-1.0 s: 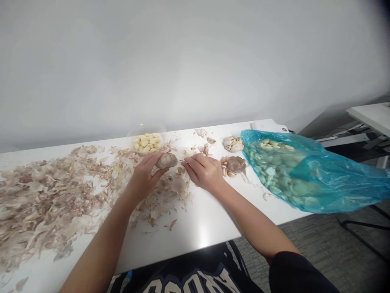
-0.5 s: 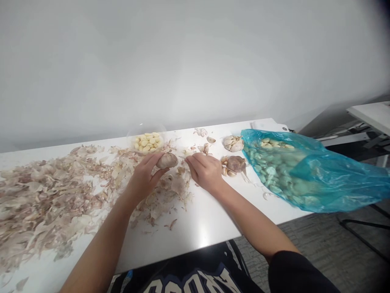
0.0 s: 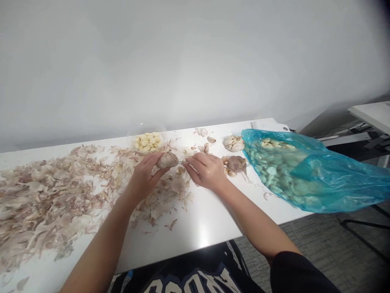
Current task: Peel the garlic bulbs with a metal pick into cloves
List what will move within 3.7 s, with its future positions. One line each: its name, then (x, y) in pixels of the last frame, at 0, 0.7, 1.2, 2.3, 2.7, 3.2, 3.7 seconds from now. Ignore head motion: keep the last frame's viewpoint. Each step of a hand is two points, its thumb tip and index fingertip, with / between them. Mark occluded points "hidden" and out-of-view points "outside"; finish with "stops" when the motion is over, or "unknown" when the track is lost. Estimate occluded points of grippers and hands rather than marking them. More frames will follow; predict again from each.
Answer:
whole garlic bulb: (167, 160) (168, 161) (169, 162) (172, 164) (174, 165) (212, 146) (222, 147)
thin metal pick: (182, 162) (182, 162) (182, 161) (184, 160) (182, 159) (262, 155) (268, 183)
left hand: (168, 167)/(165, 154) (171, 168)/(165, 157) (172, 168)/(166, 160) (164, 168)/(174, 156) (167, 171)/(175, 157) (208, 153)/(210, 142) (215, 146)/(218, 147)
right hand: (185, 164)/(188, 162) (184, 163)/(189, 161) (185, 161)/(191, 163) (188, 162)/(187, 161) (187, 160)/(187, 159) (265, 161)/(260, 162) (274, 186)/(270, 186)

